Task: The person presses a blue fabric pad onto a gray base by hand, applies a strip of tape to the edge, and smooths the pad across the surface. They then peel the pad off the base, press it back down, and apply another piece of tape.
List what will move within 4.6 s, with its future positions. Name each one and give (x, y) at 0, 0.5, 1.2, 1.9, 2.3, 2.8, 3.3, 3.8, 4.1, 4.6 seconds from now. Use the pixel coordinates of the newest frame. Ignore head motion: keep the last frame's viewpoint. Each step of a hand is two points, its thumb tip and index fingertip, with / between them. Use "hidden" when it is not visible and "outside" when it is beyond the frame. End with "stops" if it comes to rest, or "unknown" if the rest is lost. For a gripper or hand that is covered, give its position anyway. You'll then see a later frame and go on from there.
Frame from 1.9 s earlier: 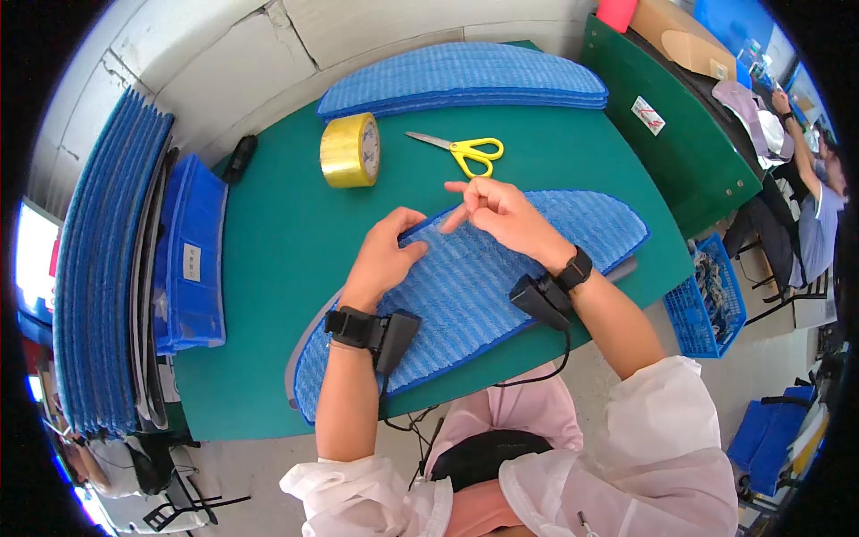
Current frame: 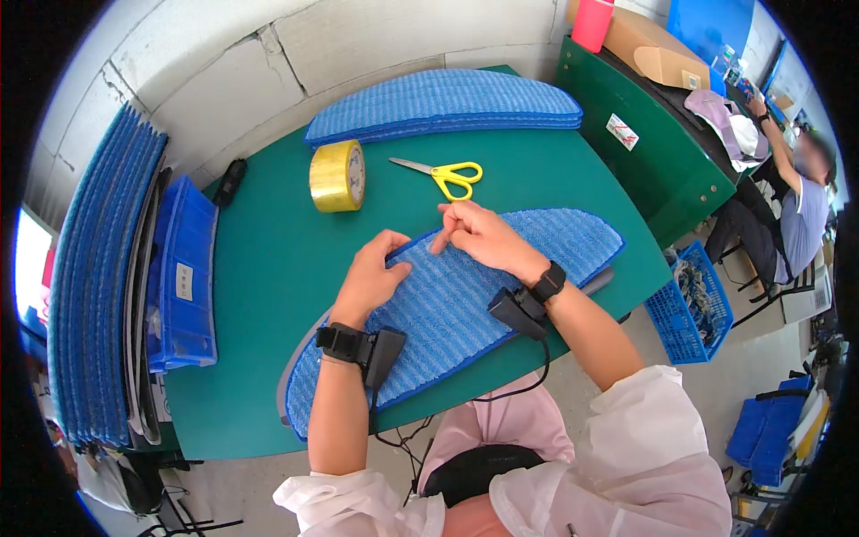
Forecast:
small piece of clear tape: (435, 251) (446, 262) (419, 267) (429, 261) (442, 261) (461, 243) (465, 244) (469, 245) (495, 249) (506, 247)
right hand: (451, 234)/(452, 233) (454, 237)/(455, 240) (443, 252)/(447, 250) (440, 241)/(442, 244) (442, 238)/(445, 240) (468, 215)/(470, 220) (470, 236)/(470, 239) (483, 221)/(484, 226) (499, 228)/(499, 232) (509, 221)/(509, 229)

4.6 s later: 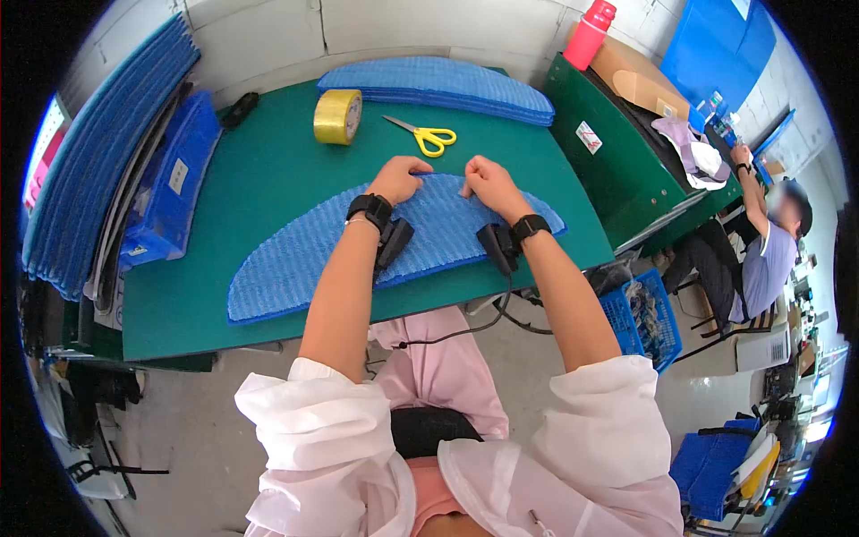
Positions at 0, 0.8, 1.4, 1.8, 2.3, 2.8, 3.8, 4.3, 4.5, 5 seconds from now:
small piece of clear tape: (463, 193) (486, 193) (485, 190) (474, 185) (469, 175) (464, 175) (442, 182) (468, 201) (467, 198) (517, 194)
right hand: (470, 172)/(469, 179) (492, 171)/(492, 175) (494, 176)/(492, 178) (490, 177)/(486, 178) (488, 180)/(482, 178) (483, 186)/(477, 182) (462, 191)/(449, 190) (484, 202)/(472, 203) (490, 204)/(480, 205) (527, 188)/(522, 191)

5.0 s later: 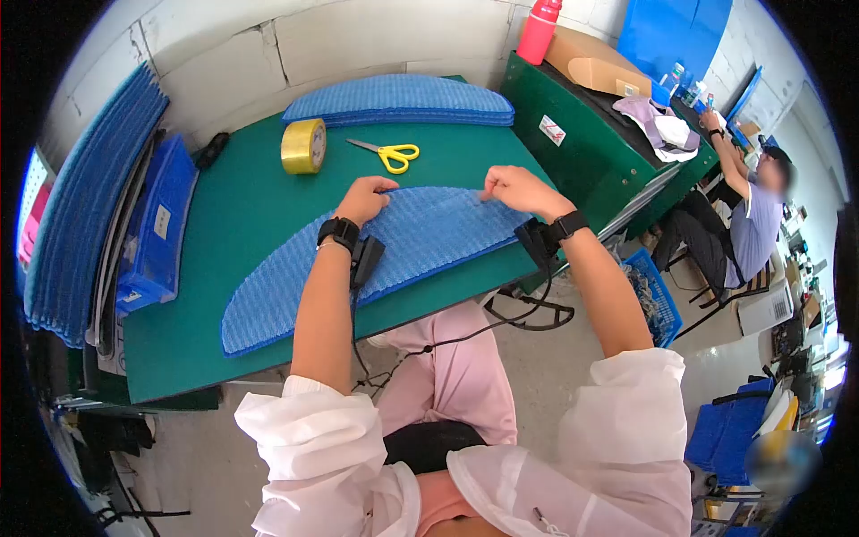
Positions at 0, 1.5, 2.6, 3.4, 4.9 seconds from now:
blue half-oval fabric pad: (387, 248) (365, 244) stops
small piece of clear tape: (482, 197) (378, 289) hidden (433, 231) hidden
left hand: (387, 202)/(396, 187) (333, 352)/(314, 318) (326, 326)/(317, 310) stops
right hand: (491, 190)/(486, 194) (391, 313)/(386, 276) (427, 283)/(425, 272) (428, 258)/(434, 248) (431, 241)/(436, 212)

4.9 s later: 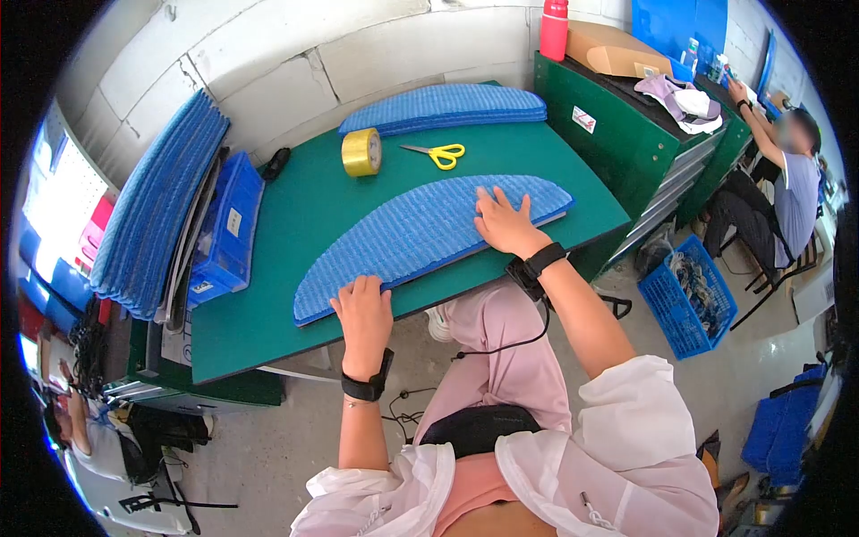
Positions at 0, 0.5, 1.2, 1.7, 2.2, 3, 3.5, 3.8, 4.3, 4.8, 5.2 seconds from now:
left hand: (386, 295)/(379, 283) (395, 249)/(392, 238) (424, 255)/(412, 237) stops

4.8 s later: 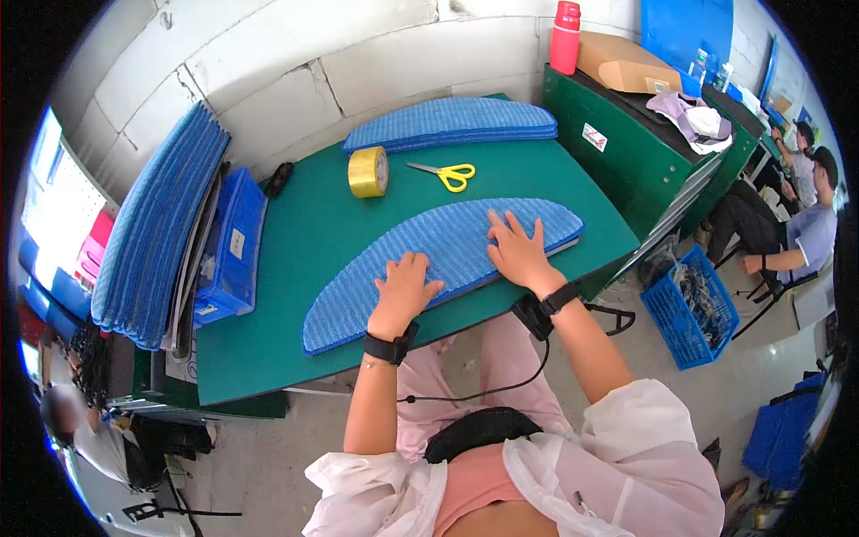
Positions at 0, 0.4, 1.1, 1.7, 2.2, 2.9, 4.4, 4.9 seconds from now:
right hand: (494, 248)/(495, 214) (493, 249)/(494, 214) (494, 248)/(495, 236) stops

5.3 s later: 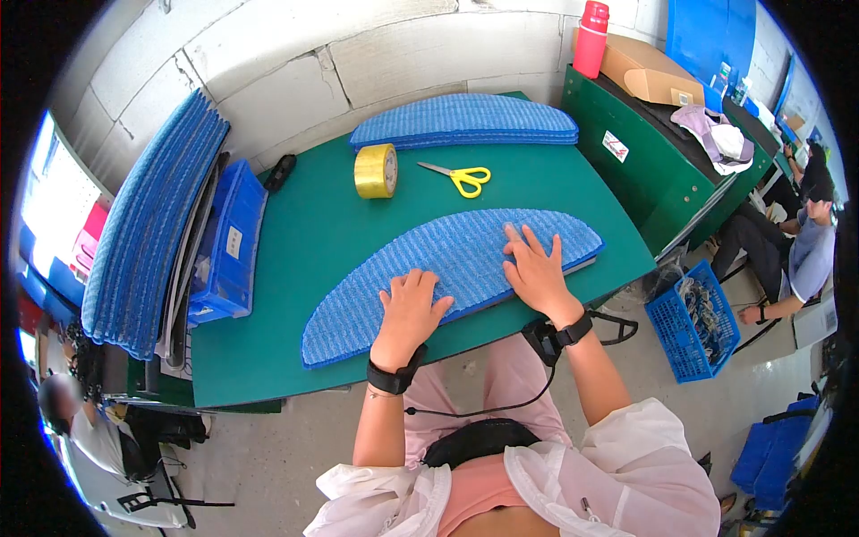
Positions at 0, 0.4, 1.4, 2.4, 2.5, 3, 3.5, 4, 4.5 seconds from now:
small piece of clear tape: (507, 248) (508, 248) (509, 250) (508, 235) (502, 218) (485, 211) (470, 205) stops
left hand: (447, 302)/(435, 281) (447, 302)/(435, 280) (447, 303)/(435, 282) (452, 268)/(450, 237) (452, 269)/(451, 238) (451, 260)/(452, 237) (448, 252)/(447, 233) (445, 234)/(444, 229) (446, 236)/(446, 215)
right hand: (509, 265)/(511, 251) (510, 265)/(511, 247) (510, 266)/(513, 234) (507, 254)/(510, 234) (501, 245)/(504, 227) (466, 238)/(462, 232) (472, 240)/(470, 228) (475, 239)/(471, 223) (476, 238)/(472, 219)

